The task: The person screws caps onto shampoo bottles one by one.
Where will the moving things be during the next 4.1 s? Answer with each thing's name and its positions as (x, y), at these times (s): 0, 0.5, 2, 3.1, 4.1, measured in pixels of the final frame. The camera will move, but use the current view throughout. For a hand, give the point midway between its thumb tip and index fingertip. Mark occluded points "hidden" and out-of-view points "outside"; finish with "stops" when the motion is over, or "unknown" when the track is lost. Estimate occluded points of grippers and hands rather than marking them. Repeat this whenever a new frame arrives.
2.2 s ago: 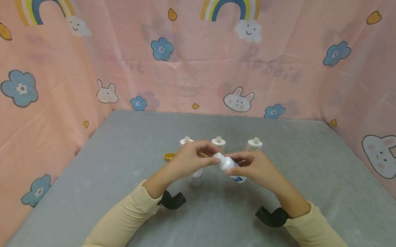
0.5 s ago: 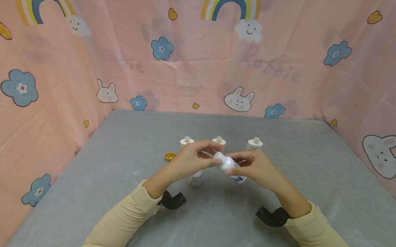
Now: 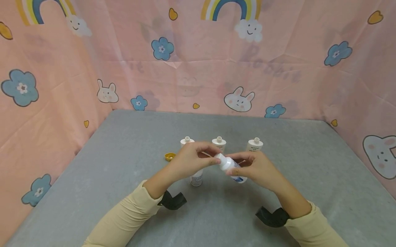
small white bottle with blue label: (233, 170) (233, 171) (236, 181) stops
small white screw cap: (220, 158) (219, 159) (241, 168) hidden (241, 169)
white shampoo bottle: (186, 143) (186, 143) (186, 143) (186, 143) (188, 151)
left hand: (227, 158) (227, 160) (250, 170) (181, 142) (179, 156)
right hand: (230, 164) (230, 164) (242, 178) (210, 143) (192, 147)

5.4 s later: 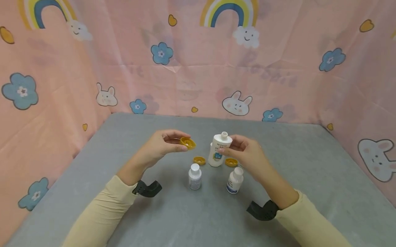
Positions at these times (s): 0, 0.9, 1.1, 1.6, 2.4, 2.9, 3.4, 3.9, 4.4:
white shampoo bottle: (219, 150) (221, 175) (220, 177) (221, 181) (222, 183) stops
yellow oval cap: (188, 143) (199, 152) (200, 155) (203, 164) (206, 168) stops
left hand: (195, 143) (205, 150) (206, 153) (209, 163) (211, 167) (212, 162) (211, 168) (209, 162) (210, 165)
right hand: (224, 145) (219, 166) (218, 169) (216, 174) stops

